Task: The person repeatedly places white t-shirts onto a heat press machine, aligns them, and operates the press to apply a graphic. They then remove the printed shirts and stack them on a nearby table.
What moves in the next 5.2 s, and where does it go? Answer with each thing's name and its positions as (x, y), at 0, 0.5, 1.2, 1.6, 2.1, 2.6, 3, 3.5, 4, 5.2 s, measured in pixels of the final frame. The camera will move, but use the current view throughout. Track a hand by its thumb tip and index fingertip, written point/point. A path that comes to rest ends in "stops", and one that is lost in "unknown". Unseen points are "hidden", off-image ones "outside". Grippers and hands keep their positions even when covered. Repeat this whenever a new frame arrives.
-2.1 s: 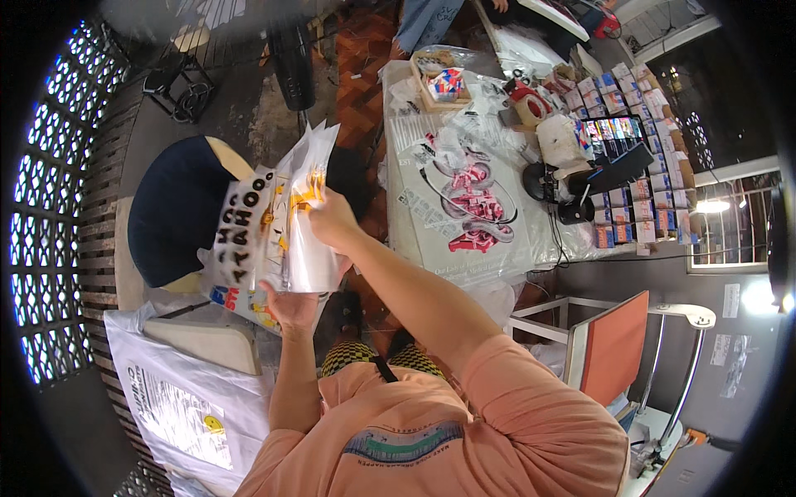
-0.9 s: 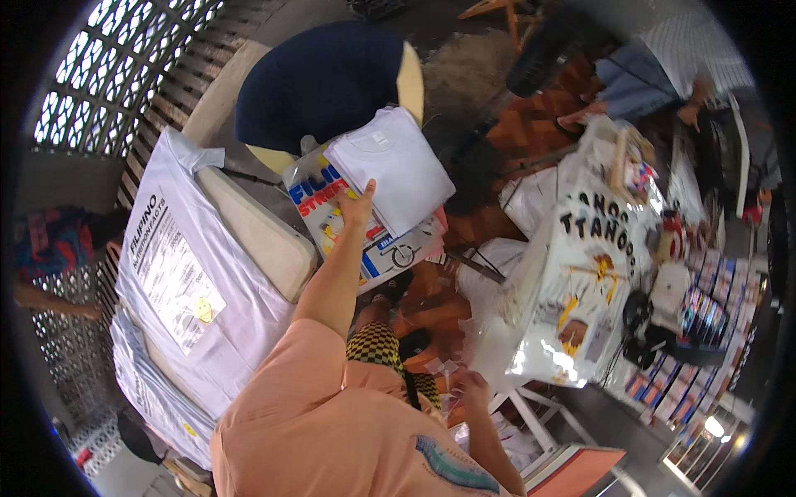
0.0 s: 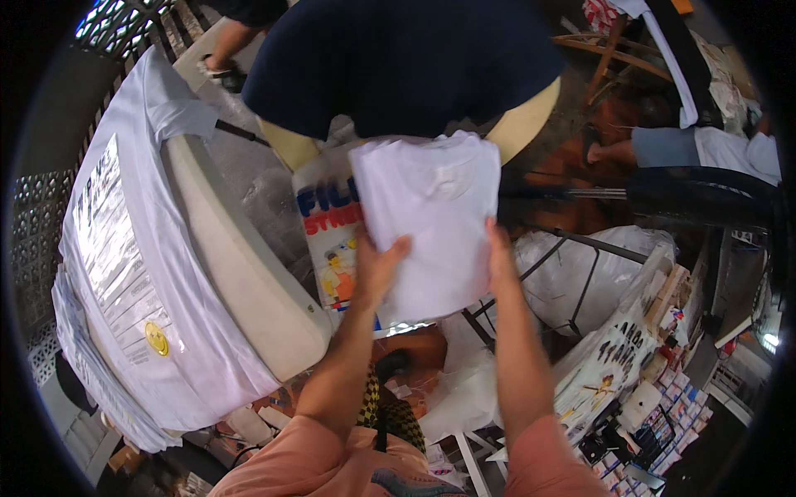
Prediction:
stack of folded white t-shirts: (429, 226) (385, 244) (394, 240) (394, 240) (394, 240) hidden hidden hidden hidden hidden
plain white t-shirt: (429, 224) (382, 239) (399, 239) (452, 371) outside outside outside outside outside outside
left hand: (405, 238)/(379, 221) (338, 248)/(327, 231) (373, 239)/(349, 229) (461, 464)/(486, 456) outside outside outside outside (534, 490)/(526, 483) outside
right hand: (489, 219)/(483, 226) (427, 250)/(439, 242) (442, 350)/(464, 336) (509, 471)/(530, 464) outside (288, 481)/(286, 480) outside outside outside outside

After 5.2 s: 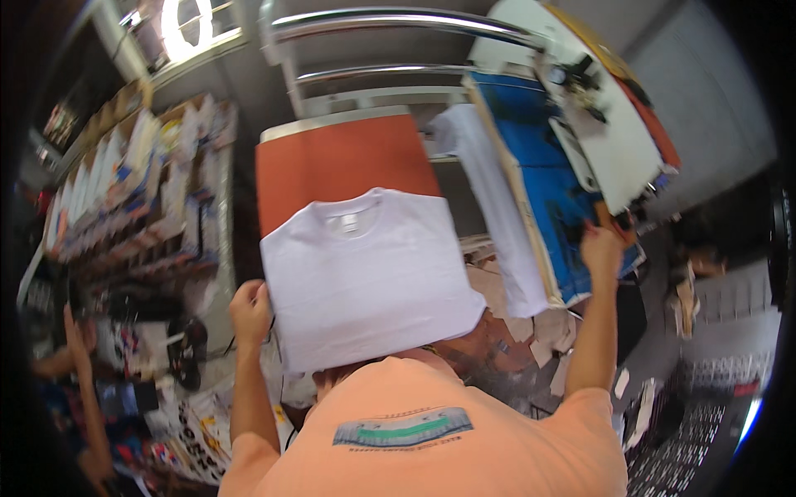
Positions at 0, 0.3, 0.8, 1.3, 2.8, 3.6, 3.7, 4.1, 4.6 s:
small red square pad: (458, 251) (418, 255) (341, 185) hidden hidden hidden hidden hidden hidden
left hand: (262, 288)/(261, 287) (352, 266)/(352, 254) (322, 181)/(330, 171) (330, 216)/(324, 211) (71, 195)/(73, 204) (74, 206)/(76, 205) (75, 200)/(76, 195) (70, 188)/(71, 188) (54, 190)/(54, 189)
right hand: (585, 228)/(593, 230) (453, 241)/(450, 238) (367, 212)/(369, 208) (367, 210)/(363, 206) (357, 246)/(358, 221) (360, 249)/(362, 222) (361, 250)/(361, 223) (358, 249)/(359, 222) (355, 246)/(355, 219)

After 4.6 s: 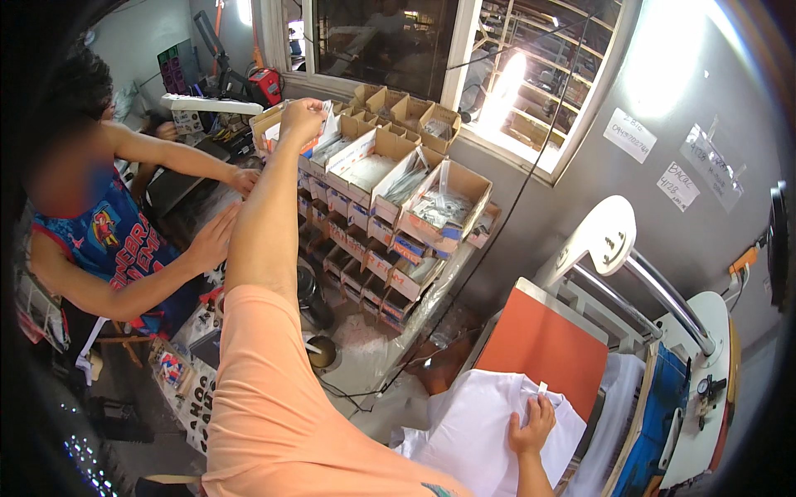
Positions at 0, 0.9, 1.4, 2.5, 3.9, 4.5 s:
small clear neck label transfer: (326, 118) (408, 427) (535, 409) stops
blue and white sliding heat press head: (675, 416) (675, 416) (675, 416) (675, 416) (675, 416) (660, 445)
left hand: (325, 110)/(324, 108) (403, 428)/(399, 417) (502, 416)/(507, 411) (513, 416)/(522, 399) (483, 375)/(488, 369) (372, 454)/(372, 450)
right hand: (515, 417)/(532, 401) (521, 445)/(523, 440) (545, 409)/(541, 411) (527, 425)/(536, 409) (649, 449)/(651, 451) (654, 492)/(658, 496)

